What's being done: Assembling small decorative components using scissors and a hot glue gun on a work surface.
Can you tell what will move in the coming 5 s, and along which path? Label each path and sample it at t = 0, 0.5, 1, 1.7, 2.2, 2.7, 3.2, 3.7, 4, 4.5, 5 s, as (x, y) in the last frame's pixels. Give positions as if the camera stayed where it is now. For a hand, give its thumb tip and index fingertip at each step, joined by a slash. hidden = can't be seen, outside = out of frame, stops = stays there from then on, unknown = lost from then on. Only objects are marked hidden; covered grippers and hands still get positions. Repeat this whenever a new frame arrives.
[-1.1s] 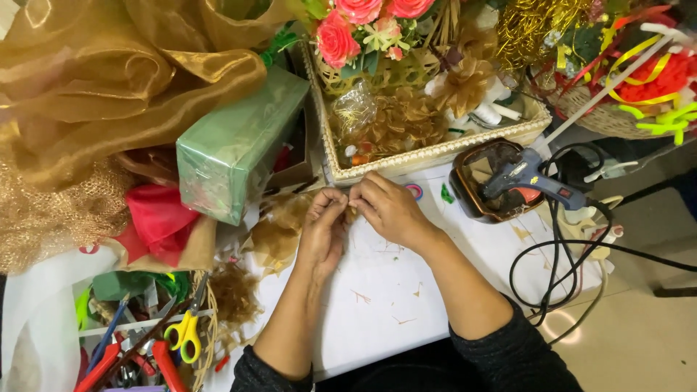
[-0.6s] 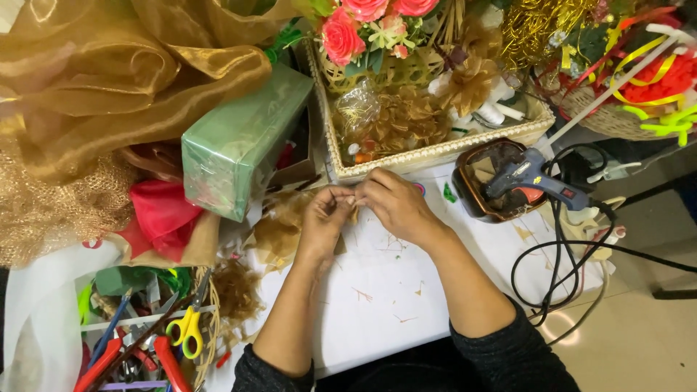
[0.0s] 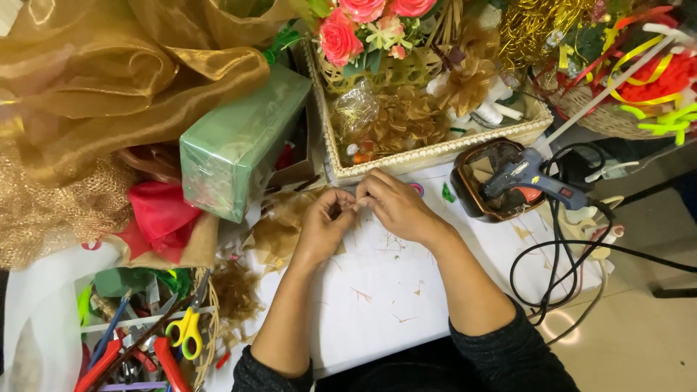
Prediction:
small gold organza petal piece: (356, 212) (358, 220) (355, 221) (348, 212) (357, 217) (358, 219) (353, 214) (345, 207) (344, 200) (345, 197) (351, 204)
left hand: (358, 210)/(357, 201) (358, 210)/(359, 208) (355, 210)/(357, 207) (344, 196)/(345, 195) (357, 202)/(356, 199) (360, 205)/(360, 203) (350, 199)/(351, 199) (344, 192)/(344, 190) (337, 191)/(339, 188) (330, 190)/(333, 188) (337, 193)/(339, 193)
right hand: (358, 200)/(366, 202) (364, 192)/(368, 194) (377, 176)/(376, 176) (370, 195)/(367, 187) (363, 190)/(353, 185) (363, 189)/(363, 193) (361, 187)/(361, 189) (350, 204)/(347, 203) (343, 205)/(347, 209) (351, 195)/(352, 199) (354, 195)/(357, 193)

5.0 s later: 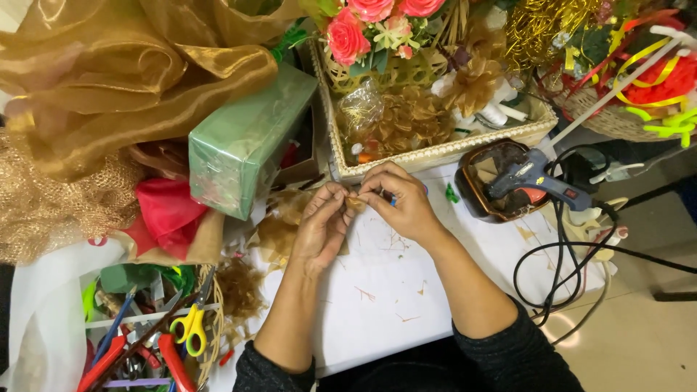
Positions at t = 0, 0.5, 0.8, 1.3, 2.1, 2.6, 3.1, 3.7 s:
left hand: (341, 192)/(343, 191) (342, 194)/(345, 193) (342, 196)/(346, 195) (340, 199)/(343, 197) (353, 203)/(349, 190) (357, 205)/(352, 189) (356, 205)/(349, 187) (354, 212)/(345, 188)

